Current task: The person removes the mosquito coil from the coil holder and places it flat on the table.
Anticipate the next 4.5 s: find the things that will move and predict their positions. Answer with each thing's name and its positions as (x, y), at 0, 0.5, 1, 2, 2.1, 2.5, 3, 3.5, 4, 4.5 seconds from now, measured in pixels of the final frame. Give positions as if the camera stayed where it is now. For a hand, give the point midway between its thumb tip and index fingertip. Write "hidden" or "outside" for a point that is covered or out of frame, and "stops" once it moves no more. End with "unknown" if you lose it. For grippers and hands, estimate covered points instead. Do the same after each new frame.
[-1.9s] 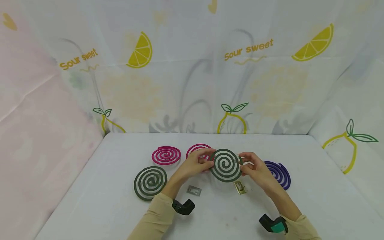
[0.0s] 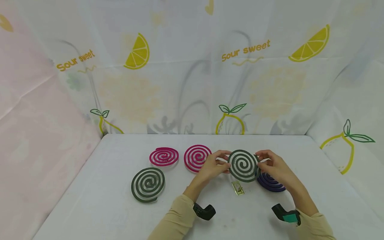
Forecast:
dark green mosquito coil: (244, 165) (248, 167) (254, 167) (264, 170) (265, 171) (267, 173) (270, 175) stops
left hand: (229, 159) (234, 160) (238, 161) (247, 166) (248, 167) (251, 168) (253, 171) stops
right hand: (255, 159) (258, 161) (262, 161) (271, 164) (272, 164) (275, 166) (277, 169) stops

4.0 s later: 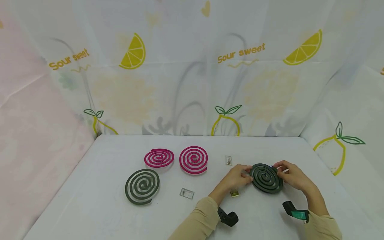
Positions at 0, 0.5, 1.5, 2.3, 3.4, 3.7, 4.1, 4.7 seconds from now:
left hand: (250, 175) (250, 175) (250, 175) (248, 171) (242, 165) (241, 164) (238, 162) (230, 156)
right hand: (274, 171) (274, 170) (274, 169) (268, 165) (257, 165) (254, 166) (251, 166) (244, 166)

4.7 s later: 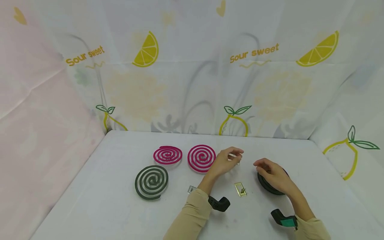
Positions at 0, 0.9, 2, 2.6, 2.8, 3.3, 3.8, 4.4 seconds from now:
left hand: (239, 156) (225, 150) (201, 141) (193, 143) (194, 144) (192, 147) stops
right hand: (253, 167) (239, 163) (226, 161) (217, 158) (216, 156) (212, 157) stops

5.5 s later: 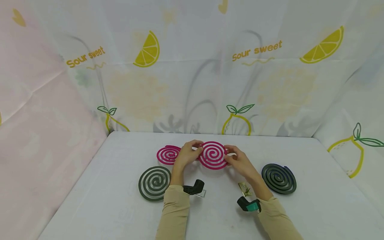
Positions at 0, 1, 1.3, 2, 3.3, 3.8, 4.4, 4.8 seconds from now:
pink mosquito coil: (213, 155) (222, 154) (224, 154) (230, 154) (239, 158) (243, 160) (247, 161) (252, 163)
left hand: (200, 146) (209, 145) (211, 145) (216, 146) (224, 150) (226, 152) (230, 155) (235, 157)
right hand: (221, 152) (231, 150) (233, 150) (238, 149) (246, 152) (250, 154) (255, 155) (258, 156)

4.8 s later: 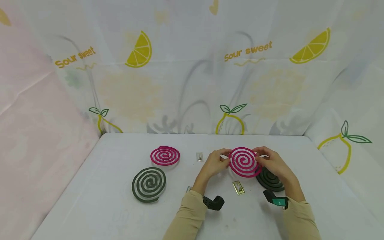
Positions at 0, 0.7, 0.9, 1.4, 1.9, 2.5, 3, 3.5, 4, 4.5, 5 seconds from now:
pink mosquito coil: (245, 162) (253, 165) (255, 166) (262, 171) (266, 173) (270, 174) (273, 175) stops
left hand: (228, 156) (236, 160) (238, 162) (244, 167) (248, 169) (252, 172) (255, 173) stops
right hand: (251, 154) (258, 157) (260, 158) (265, 163) (270, 165) (275, 167) (275, 167) (276, 167) (276, 167) (274, 165) (274, 164)

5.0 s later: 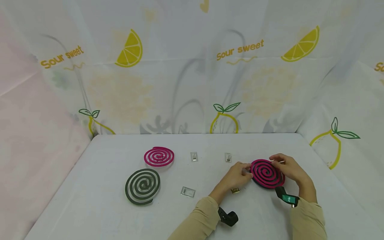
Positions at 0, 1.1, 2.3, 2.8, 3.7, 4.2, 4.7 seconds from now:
left hand: (250, 171) (240, 161) (220, 156) (211, 156) (197, 156) (189, 156) (173, 157)
right hand: (268, 162) (262, 153) (246, 153) (238, 154) (222, 158) (215, 162) (208, 165)

